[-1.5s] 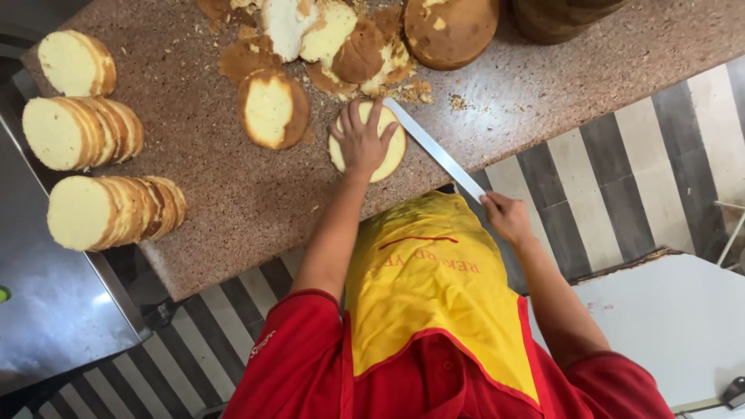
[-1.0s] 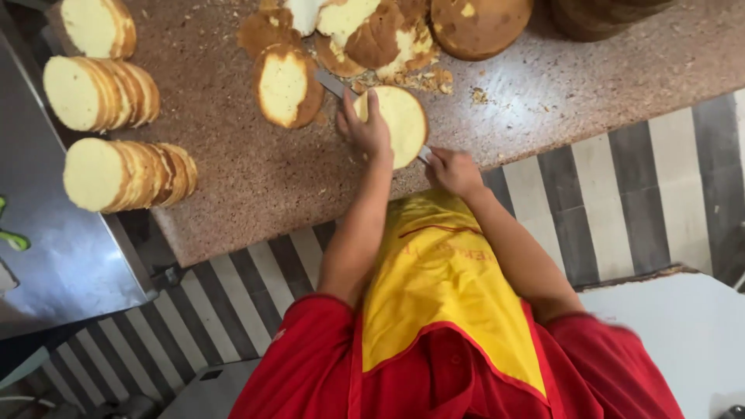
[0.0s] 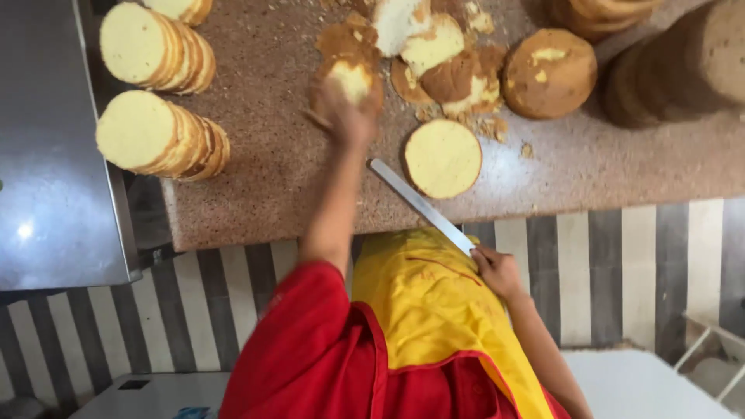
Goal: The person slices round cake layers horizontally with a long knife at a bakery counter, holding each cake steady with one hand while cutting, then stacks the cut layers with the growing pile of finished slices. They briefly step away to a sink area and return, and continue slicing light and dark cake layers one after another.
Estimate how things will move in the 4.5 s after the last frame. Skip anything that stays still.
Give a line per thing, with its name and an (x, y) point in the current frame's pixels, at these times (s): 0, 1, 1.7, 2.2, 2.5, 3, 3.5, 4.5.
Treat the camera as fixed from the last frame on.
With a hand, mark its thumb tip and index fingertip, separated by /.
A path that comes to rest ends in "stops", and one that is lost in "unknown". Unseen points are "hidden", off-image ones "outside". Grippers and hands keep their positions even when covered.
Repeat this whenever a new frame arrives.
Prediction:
long serrated knife: (433, 216) (500, 212) (498, 212) (431, 131) (373, 200) (446, 227) (410, 151) (478, 164)
round sponge cake: (442, 159) (440, 151) (363, 128) (240, 224) (259, 223) (209, 209) stops
round sponge cake: (549, 73) (549, 73) (549, 73) (549, 73) (549, 73) (549, 73) (510, 69) (399, 143)
pile of cake trimmings: (442, 61) (442, 61) (442, 61) (442, 61) (442, 61) (442, 61) (442, 61) (407, 56)
left hand: (371, 85)/(331, 73) (448, 151)/(408, 115) (332, 143)/(314, 118) (214, 248)/(216, 227) (236, 235)/(239, 223) (199, 247)/(196, 252) (486, 85)/(462, 60) (402, 149)/(382, 109)
right hand: (474, 249)/(475, 242) (520, 260)/(514, 249) (519, 235)/(511, 225) (464, 171)/(462, 169) (415, 214)/(407, 202) (474, 236)/(458, 225) (451, 183)/(448, 177) (503, 224)/(501, 225)

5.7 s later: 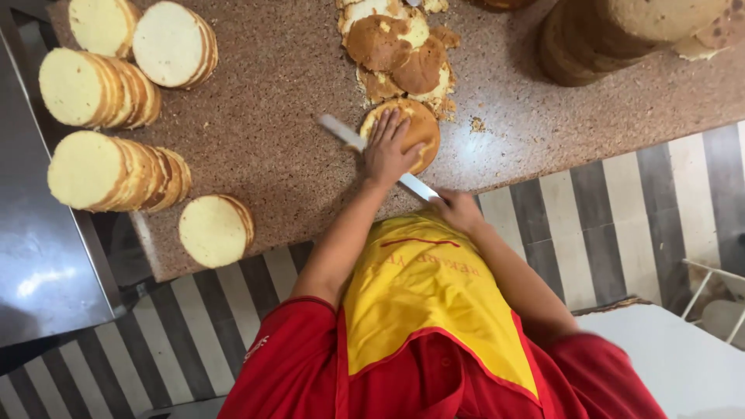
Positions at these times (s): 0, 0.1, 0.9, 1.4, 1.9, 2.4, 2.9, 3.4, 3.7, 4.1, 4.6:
long serrated knife: (402, 177) (375, 172) (451, 146) (449, 157) (434, 178) (440, 189) (460, 158) (423, 134) (456, 165) (427, 170) (413, 186)
round sponge cake: (399, 137) (408, 137) (415, 134) (415, 131) (415, 124) (418, 133) (406, 146) (420, 132) stops
brown-rimmed cake slice: hidden hidden hidden hidden hidden (350, 108) (318, 99) (318, 99) (318, 99) (318, 99) (321, 89)
left hand: (420, 145)/(407, 117) (409, 133)/(409, 115) (431, 119)/(414, 96) (412, 140)/(401, 111) (420, 126)/(402, 104) (347, 114)/(337, 100) (433, 132)/(416, 102) (413, 106)/(377, 99) (423, 128)/(408, 102) (424, 118)/(405, 100) (324, 84)/(291, 69)
right hand: (432, 199)/(430, 193) (423, 194)/(422, 190) (479, 180)/(478, 183) (480, 186)/(480, 182) (464, 207)/(466, 202) (476, 205)/(478, 200) (492, 201)/(492, 200) (456, 162)/(460, 165) (483, 191)/(485, 189) (457, 197)/(460, 195) (457, 213)/(462, 212)

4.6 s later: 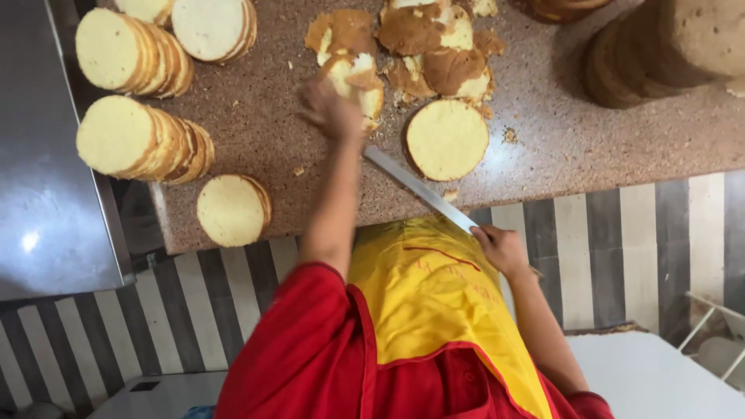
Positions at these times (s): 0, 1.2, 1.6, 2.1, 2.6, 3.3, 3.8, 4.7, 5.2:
long serrated knife: (431, 198) (499, 194) (509, 201) (535, 187) (413, 198) (346, 135) (343, 68) (413, 80) (392, 116)
round sponge cake: (447, 140) (434, 136) (449, 142) (442, 143) (230, 194) (218, 206) (164, 197) stops
pile of cake trimmings: (440, 50) (440, 50) (440, 50) (440, 50) (440, 50) (440, 50) (440, 50) (398, 6) (403, 17)
left hand: (357, 86)/(325, 68) (452, 168)/(440, 141) (431, 140)/(421, 129) (409, 153)/(421, 143) (203, 240)/(189, 202) (190, 238)/(187, 217) (185, 252)/(187, 251) outside outside
right hand: (473, 231)/(477, 230) (508, 249)/(507, 248) (530, 247)/(518, 243) (553, 236)/(544, 233) (455, 195)/(442, 194) (384, 168)/(380, 165) (363, 110)/(364, 105) (416, 93)/(414, 82) (417, 140)/(415, 124)

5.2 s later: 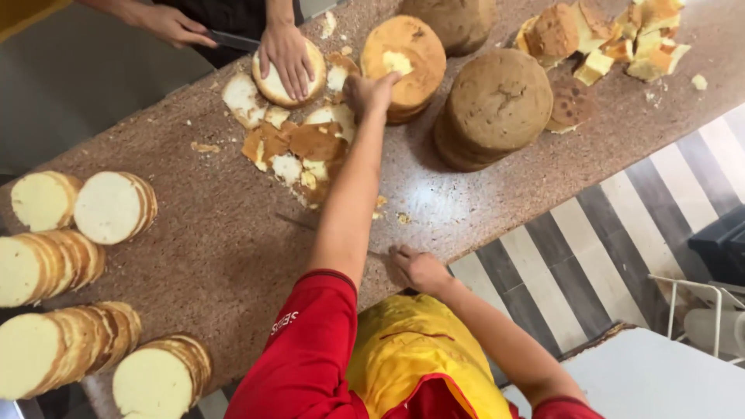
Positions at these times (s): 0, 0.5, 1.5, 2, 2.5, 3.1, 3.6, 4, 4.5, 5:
long serrated knife: (370, 253) (348, 257) (388, 239) (412, 277) (381, 273) (398, 309) (361, 313) (406, 268) (382, 265) (382, 268)
round sponge cake: (403, 61) (302, 252) (343, 272) (339, 274) (339, 275) (340, 280) (343, 281) (349, 286) (347, 273) (360, 268)
thin brown cake crust with pale patch: hidden hidden hidden hidden hidden hidden hidden (291, 201) (304, 179) (304, 179)
left hand: (399, 75)/(362, 81) (284, 282)/(267, 263) (331, 282)/(298, 263) (374, 272)/(345, 238) (375, 272)/(349, 240) (378, 272)/(350, 239) (379, 274)/(357, 241) (346, 227)/(328, 192) (369, 250)/(352, 233) (348, 256)/(320, 238)
right hand: (400, 269)/(393, 253) (348, 256)/(345, 245) (431, 266)/(428, 254) (450, 321)/(447, 305) (410, 308)/(411, 292) (431, 334)/(426, 317) (401, 336)/(394, 321) (438, 308)/(440, 292) (406, 298)/(406, 286) (408, 291)/(405, 281)

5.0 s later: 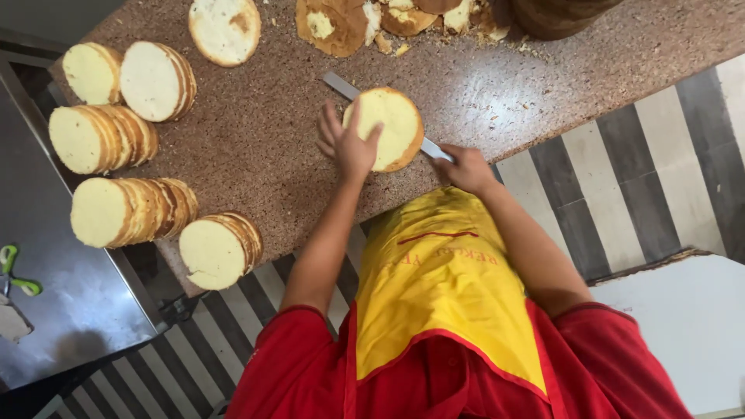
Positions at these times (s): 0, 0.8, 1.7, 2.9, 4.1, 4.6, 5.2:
long serrated knife: (407, 134) (402, 176) (447, 151) (415, 159) (474, 131) (480, 131) (456, 118)
round sponge cake: (382, 129) (371, 133) (374, 130) (369, 118) (377, 102) (400, 107) (317, 152)
left hand: (370, 117)/(341, 99) (377, 122)/(354, 103) (401, 115)/(385, 89) (387, 110)/(368, 92) (411, 128)/(415, 106) (395, 91)/(384, 82) (315, 149)/(309, 120)
right hand: (435, 159)/(433, 149) (439, 202)/(434, 184) (480, 190)/(482, 177) (449, 185)/(452, 173) (487, 181)/(492, 167) (510, 170)/(499, 174) (492, 164)/(480, 161)

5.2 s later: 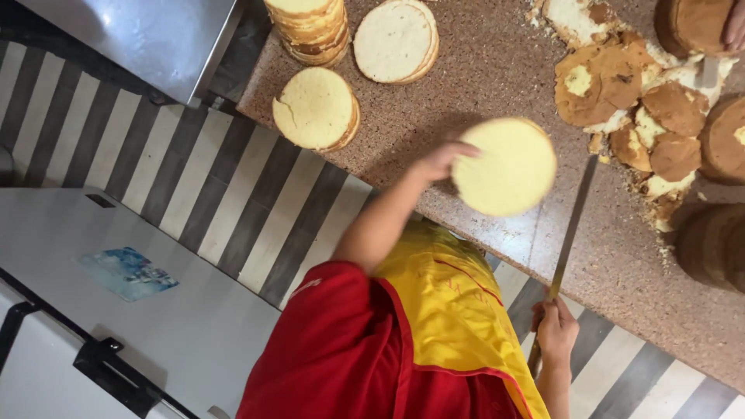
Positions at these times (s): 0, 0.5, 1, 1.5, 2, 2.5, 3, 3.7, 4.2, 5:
long serrated knife: (566, 250) (467, 235) (571, 182) (546, 234) (548, 250) (570, 227) (531, 205) (499, 192) (466, 200) (539, 226)
round sponge cake: (504, 166) (313, 97) (349, 99) stops
round sponge cake: (728, 140) (728, 140) (728, 140) (728, 140) outside (532, 180) (526, 182) (528, 181) (531, 184) (517, 178)
left hand: (482, 154)/(492, 129) (283, 99)/(294, 88) (263, 97)/(258, 92) (704, 155)/(700, 126) outside/(741, 92) (521, 172)/(538, 132) (543, 205)/(558, 161) (543, 208)/(562, 163) (519, 220)/(563, 170) (548, 190)/(559, 168)
right hand: (550, 303)/(541, 291) (487, 251)/(486, 240) (570, 228)/(574, 225) (543, 259)/(547, 249) (542, 283)/(558, 275) (562, 279)/(563, 275) (522, 244)/(523, 240) (503, 239)/(504, 234) (483, 234)/(483, 225) (531, 274)/(530, 269)

